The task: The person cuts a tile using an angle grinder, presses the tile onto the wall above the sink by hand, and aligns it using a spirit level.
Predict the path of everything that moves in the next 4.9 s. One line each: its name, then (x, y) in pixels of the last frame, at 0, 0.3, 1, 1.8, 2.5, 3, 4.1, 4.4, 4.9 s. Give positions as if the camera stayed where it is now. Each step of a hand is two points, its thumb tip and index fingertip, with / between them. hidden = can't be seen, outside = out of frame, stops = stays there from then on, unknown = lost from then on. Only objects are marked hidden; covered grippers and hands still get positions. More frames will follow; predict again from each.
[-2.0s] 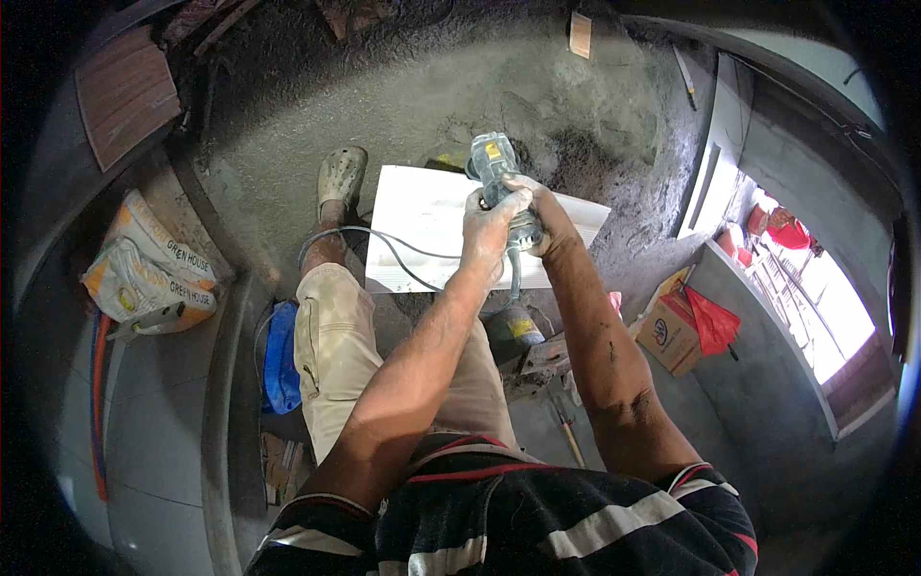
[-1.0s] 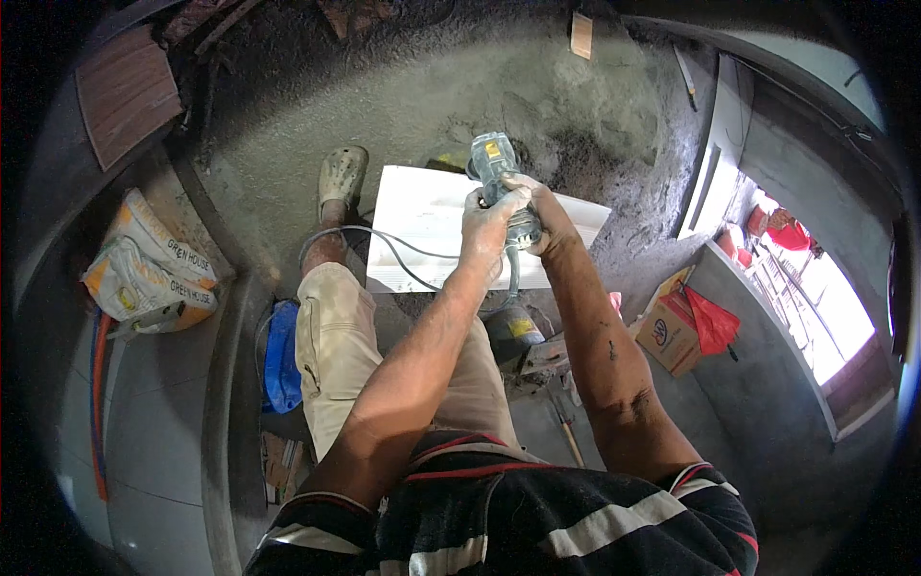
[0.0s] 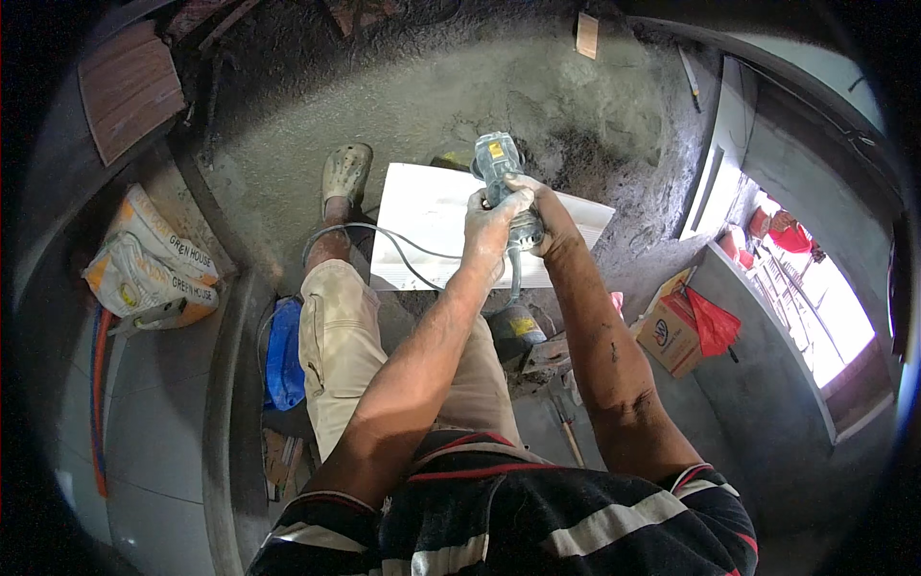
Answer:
left hand: (525, 193)/(508, 187) (527, 195)/(509, 190) (526, 193)/(508, 189) (522, 189)/(509, 187) (523, 189)/(508, 187) (530, 191)/(531, 186) (524, 188)/(515, 187) stops

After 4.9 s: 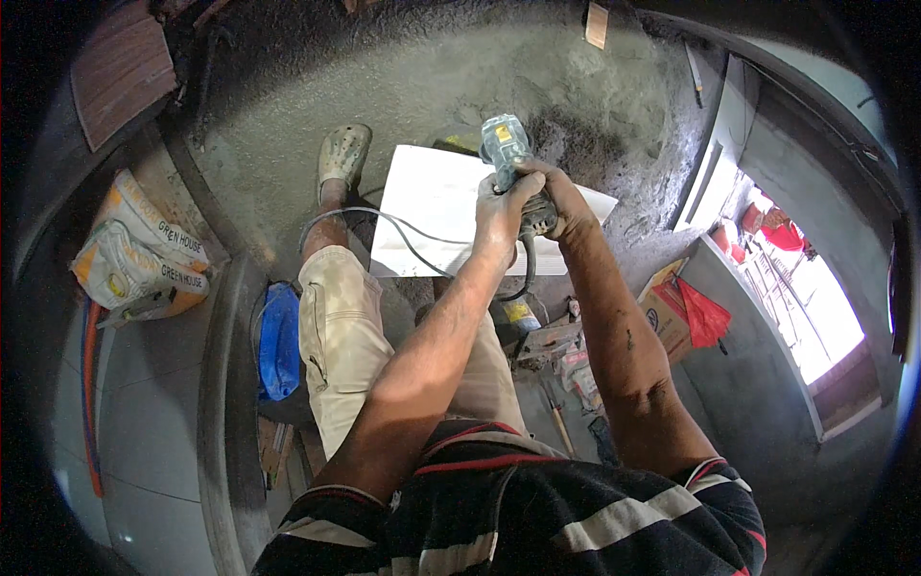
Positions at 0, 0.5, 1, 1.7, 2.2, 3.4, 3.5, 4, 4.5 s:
grey angle grinder with yellow switch: (514, 170) (512, 169) (511, 168) (510, 167) (509, 171) (553, 188) (554, 187) (557, 184) (566, 174)
left hand: (538, 177)/(530, 174) (535, 177)/(535, 176) (533, 176)/(534, 174) (529, 177)/(525, 173) (528, 180)/(529, 177) (528, 240)/(527, 238) (526, 208)/(536, 211) (542, 166)/(556, 176) (556, 149)/(560, 155)
right hand: (521, 162)/(510, 174) (519, 161)/(510, 175) (518, 160)/(508, 173) (515, 160)/(504, 173) (515, 164)/(504, 176) (553, 189)/(539, 191) (555, 189)/(541, 191) (560, 192)/(544, 198) (577, 200)/(551, 196)

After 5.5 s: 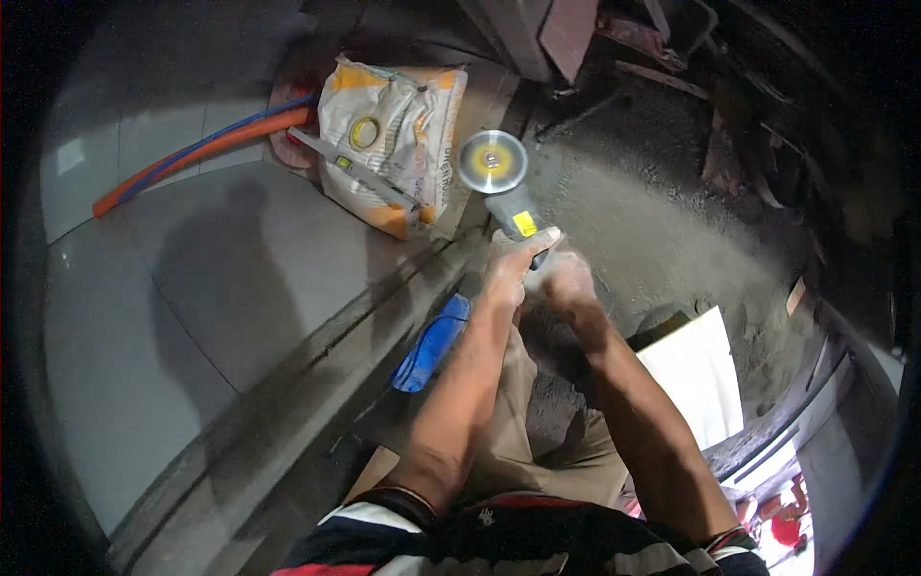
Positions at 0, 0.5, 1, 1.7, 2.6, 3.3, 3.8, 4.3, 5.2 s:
grey angle grinder with yellow switch: (514, 209) (376, 148) (362, 113) (368, 116) (354, 147) (353, 152) (337, 138) (347, 143) (347, 143)
white ribbed wall tile: (691, 386) (691, 386) (691, 386) (691, 386) (691, 386) (691, 386) (691, 386) (691, 386) (726, 424)
left hand: (548, 232)/(543, 230) (403, 155)/(400, 156) (383, 103)/(382, 108) (388, 103)/(384, 113) (375, 136)/(360, 149) (362, 143)/(353, 149) (340, 135)/(333, 140) (476, 144)/(465, 136) (727, 404)/(724, 369)
right hand: (528, 273)/(547, 255) (491, 256)/(508, 206) (584, 318)/(605, 288) (589, 339)/(606, 321) (597, 352)/(608, 337) (591, 364)/(604, 349) (577, 366)/(590, 355) (633, 430)/(619, 432) (706, 455)/(702, 428)

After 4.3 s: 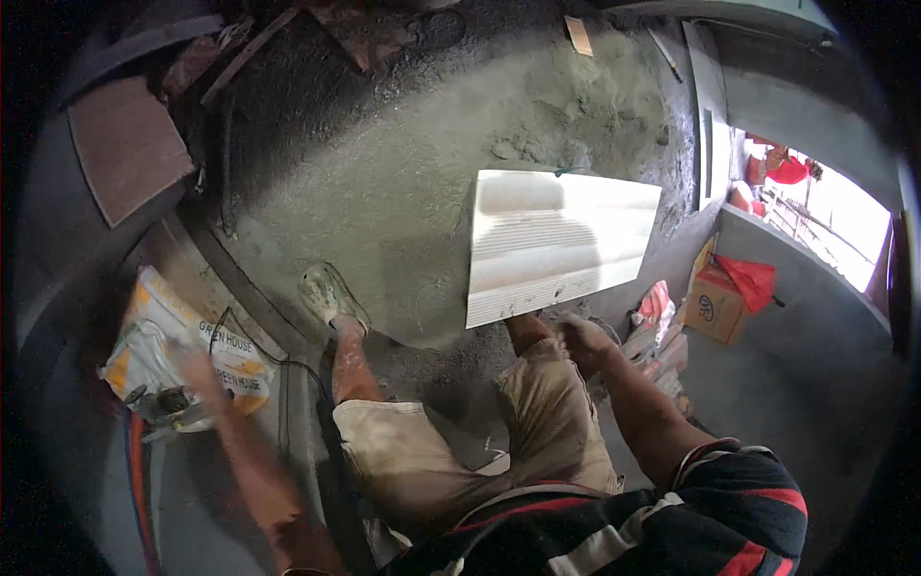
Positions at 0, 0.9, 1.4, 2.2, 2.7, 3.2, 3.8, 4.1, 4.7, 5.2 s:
white ribbed wall tile: (561, 240) (639, 232) hidden hidden hidden hidden hidden hidden hidden hidden
left hand: (197, 322)/(190, 321) (600, 249)/(550, 231) unknown
right hand: (569, 313)/(561, 327) (655, 247)/(626, 232) (861, 197)/(825, 146) unknown

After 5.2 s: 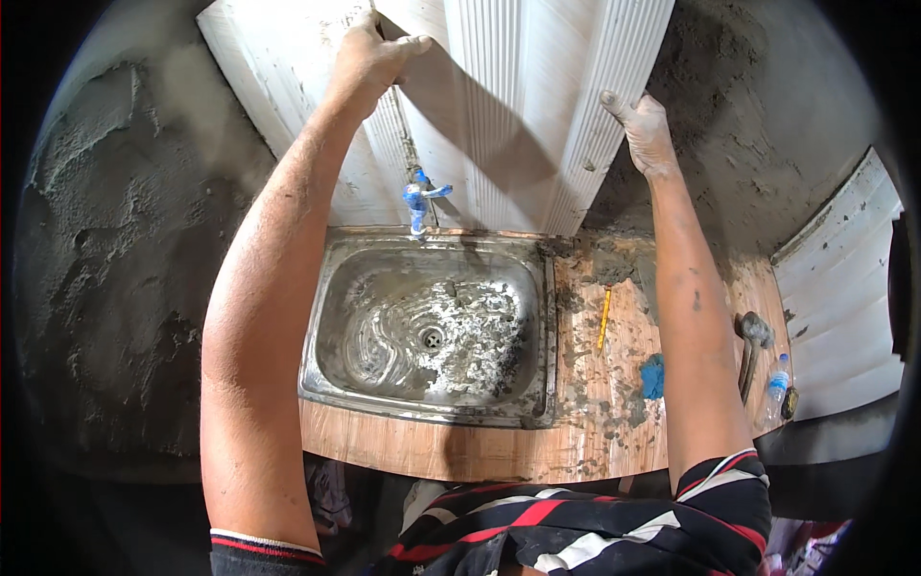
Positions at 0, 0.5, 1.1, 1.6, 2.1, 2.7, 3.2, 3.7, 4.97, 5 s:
left hand: (427, 40)/(401, 31) (422, 36)/(402, 33) outside outside outside outside outside outside (526, 74)/(563, 25) (523, 81)/(555, 27)
right hand: (603, 93)/(603, 88) (574, 174)/(599, 171) (574, 194)/(596, 188) (564, 217)/(582, 214) (557, 218)/(582, 218) (462, 189)/(465, 189) (465, 186)/(476, 193) (583, 208)/(592, 212) (615, 293)/(629, 279) (621, 305)/(635, 293)

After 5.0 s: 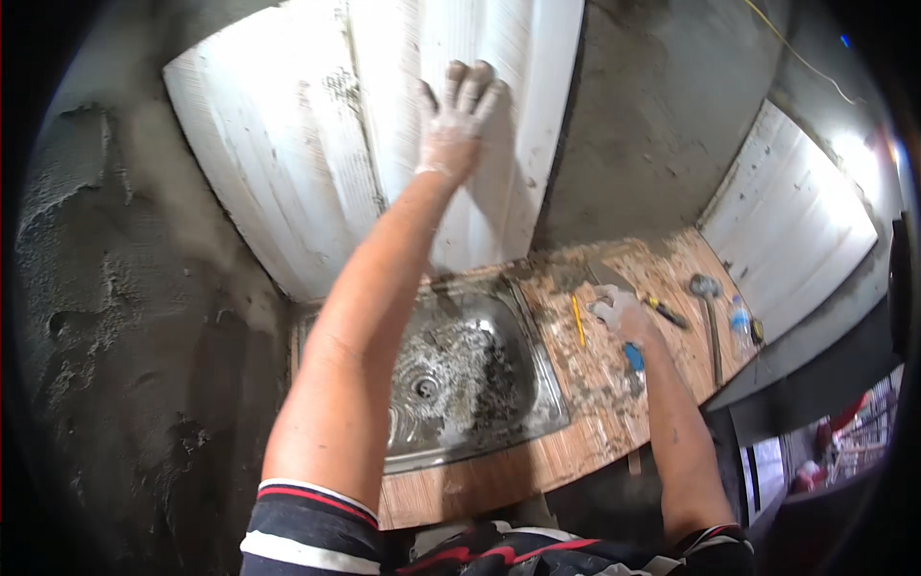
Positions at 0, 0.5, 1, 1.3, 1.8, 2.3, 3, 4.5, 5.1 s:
white ribbed wall tile: (463, 122) (449, 135) (444, 132) (477, 129) (445, 136) (433, 129) (444, 136) stops
left hand: (468, 130)/(494, 79) (410, 179)/(449, 107) (401, 176)/(442, 112) (421, 175)/(438, 115) (473, 161)/(414, 105) (464, 160)/(411, 112) (463, 168)/(411, 114) outside/(474, 575) outside
right hand: (587, 302)/(593, 289) (547, 241)/(562, 225) (528, 225)/(538, 220) (622, 291)/(619, 280) (739, 402)/(734, 405) (688, 416)/(683, 415) (656, 421)/(649, 421) (503, 213)/(507, 177) (544, 180)/(554, 161)

